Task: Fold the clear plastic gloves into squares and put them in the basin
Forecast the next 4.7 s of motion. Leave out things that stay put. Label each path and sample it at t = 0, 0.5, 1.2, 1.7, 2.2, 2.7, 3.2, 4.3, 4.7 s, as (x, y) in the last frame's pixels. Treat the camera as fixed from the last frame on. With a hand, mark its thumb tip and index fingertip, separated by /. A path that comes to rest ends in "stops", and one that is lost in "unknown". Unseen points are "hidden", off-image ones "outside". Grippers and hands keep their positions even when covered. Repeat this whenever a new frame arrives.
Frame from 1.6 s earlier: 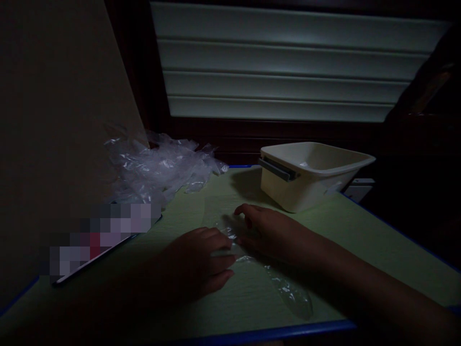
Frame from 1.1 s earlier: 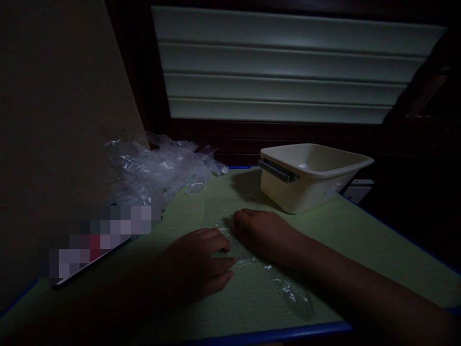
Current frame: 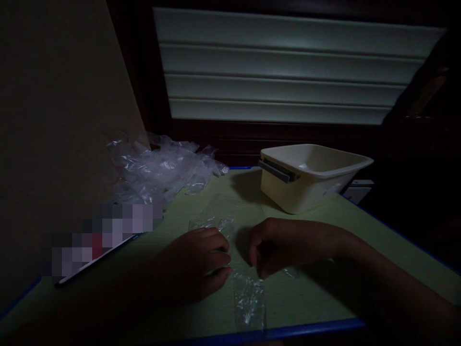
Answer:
clear plastic glove: (236, 248) (237, 247) (233, 240) (228, 233) (228, 232) (228, 230) (230, 229) (235, 236) (235, 237)
left hand: (228, 266)/(229, 270) (226, 271)/(231, 270) (229, 261)/(225, 271) (228, 264)/(222, 271) (229, 263)/(230, 265) (226, 249)/(229, 245) (223, 249)/(226, 252) (225, 273)/(238, 261) (225, 272)/(238, 261)
right hand: (263, 279)/(258, 276) (259, 268)/(257, 273) (245, 265)/(245, 253) (240, 249)/(240, 232) (239, 242)/(238, 227) (237, 243)/(237, 246) (237, 239)/(239, 247) (270, 254)/(264, 258) (271, 250)/(264, 250)

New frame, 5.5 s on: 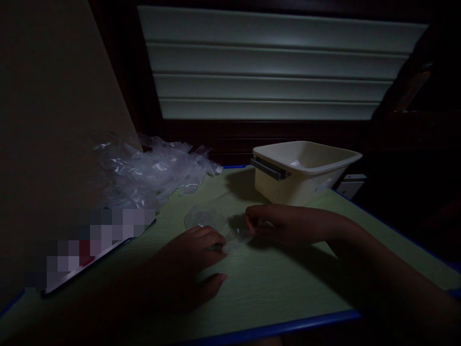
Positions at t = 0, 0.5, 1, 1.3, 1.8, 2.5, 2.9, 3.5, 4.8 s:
clear plastic glove: (225, 228) (223, 226) (223, 227) (223, 226) (223, 225) (225, 232) (222, 240) (226, 252) (228, 246)
left hand: (218, 272)/(227, 265) (219, 273)/(227, 268) (216, 270)/(227, 260) (222, 271)/(233, 249) (221, 271)/(234, 248) (215, 249)/(226, 234) (196, 221)/(207, 219) (209, 235)/(214, 237) (199, 216)/(193, 205)
right hand: (254, 232)/(254, 237) (246, 226)/(248, 232) (246, 228)/(246, 234) (244, 224)/(244, 228) (258, 224)/(251, 221) (239, 229)/(231, 229) (244, 222)/(233, 220) (238, 224)/(226, 224) (244, 202)/(249, 199)

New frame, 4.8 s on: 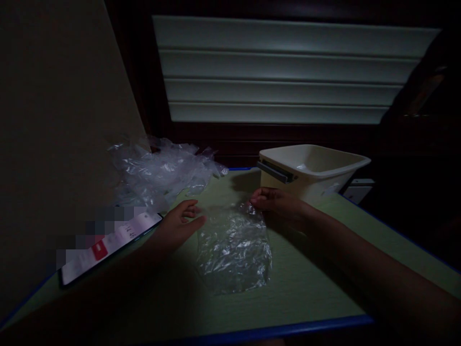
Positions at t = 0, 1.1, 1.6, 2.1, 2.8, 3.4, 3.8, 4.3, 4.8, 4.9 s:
clear plastic glove: (233, 246) (233, 253) (229, 255) (228, 257) (228, 255) (227, 254) (232, 241) (227, 239) stops
left hand: (206, 216)/(199, 205) (202, 225)/(201, 227) (193, 225)/(202, 229) (193, 228)/(203, 230) (194, 227)/(199, 234) (190, 226)/(200, 230) (198, 212)/(201, 211) (205, 218)/(201, 225) (205, 227)/(205, 215) (205, 226)/(205, 219)
right hand: (249, 204)/(255, 201) (251, 212)/(254, 212) (260, 215)/(251, 221) (243, 210)/(229, 211) (255, 225)/(242, 225) (251, 214)/(250, 218) (259, 208)/(255, 209) (253, 203)/(250, 197) (252, 220)/(257, 220) (252, 220)/(257, 220)

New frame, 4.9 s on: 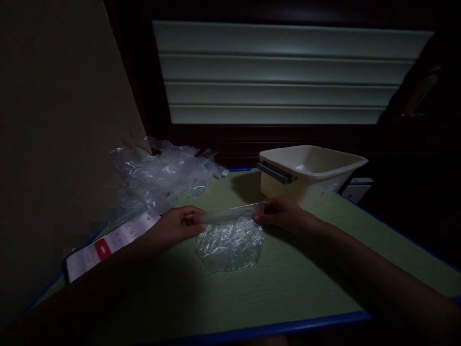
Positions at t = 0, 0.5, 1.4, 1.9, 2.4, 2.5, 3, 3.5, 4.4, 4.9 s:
left hand: (207, 227)/(207, 220) (206, 230)/(206, 228) (198, 230)/(210, 234) (191, 237)/(205, 244) (191, 237)/(205, 244) (191, 237)/(204, 244) (196, 234)/(204, 243) (212, 239)/(212, 228) (209, 234)/(207, 234) (207, 237)/(208, 239)
right hand: (253, 221)/(258, 220) (254, 223)/(256, 224) (245, 244)/(234, 247) (245, 237)/(228, 231) (243, 236)/(231, 230) (261, 234)/(246, 228) (251, 225)/(249, 224) (252, 215)/(251, 217) (252, 233)/(247, 216) (254, 230)/(256, 228)

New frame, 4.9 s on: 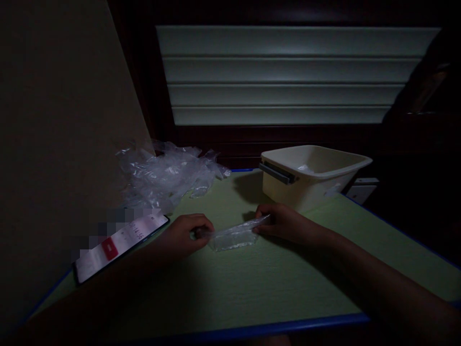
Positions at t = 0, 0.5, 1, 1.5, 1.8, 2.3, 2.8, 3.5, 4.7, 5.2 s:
clear plastic glove: (234, 235) (233, 237) (231, 237) (230, 236) (228, 235) (214, 236) (230, 237) (226, 236) (225, 231) (227, 235)
left hand: (209, 236)/(211, 239) (208, 240)/(214, 243) (200, 242)/(216, 239) (206, 252)/(215, 245) (214, 247)/(213, 248) (213, 247)/(213, 248) (213, 251)/(211, 251) (212, 248)/(213, 247) (213, 254)/(216, 252) (211, 248)/(226, 249)
right hand: (256, 230)/(258, 228) (245, 239)/(235, 218) (237, 280)/(231, 235) (236, 273)/(231, 231) (237, 274)/(233, 231) (217, 246)/(212, 231) (243, 251)/(238, 224) (223, 270)/(222, 230) unknown

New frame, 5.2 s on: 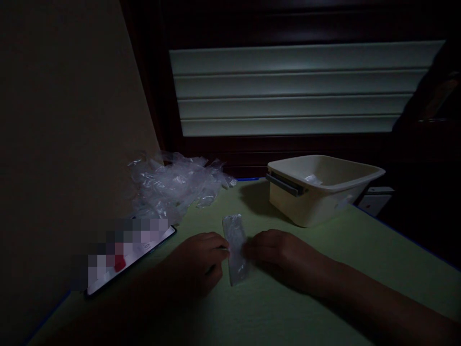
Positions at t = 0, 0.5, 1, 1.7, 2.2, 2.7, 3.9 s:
clear plastic glove: (236, 248) (236, 239) (239, 238) (237, 241) (236, 242) (235, 238) (235, 254)
left hand: (219, 262)/(235, 263) (227, 255)/(235, 256) (230, 244)/(225, 260) (232, 250)/(235, 248) (229, 250)/(239, 245) (225, 250)/(233, 244) (228, 247)/(223, 244)
right hand: (252, 259)/(241, 261) (250, 253)/(245, 256) (244, 249)/(250, 260) (247, 257)/(240, 247) (248, 265)/(242, 257) (243, 259)/(239, 244) (244, 252)/(244, 260)

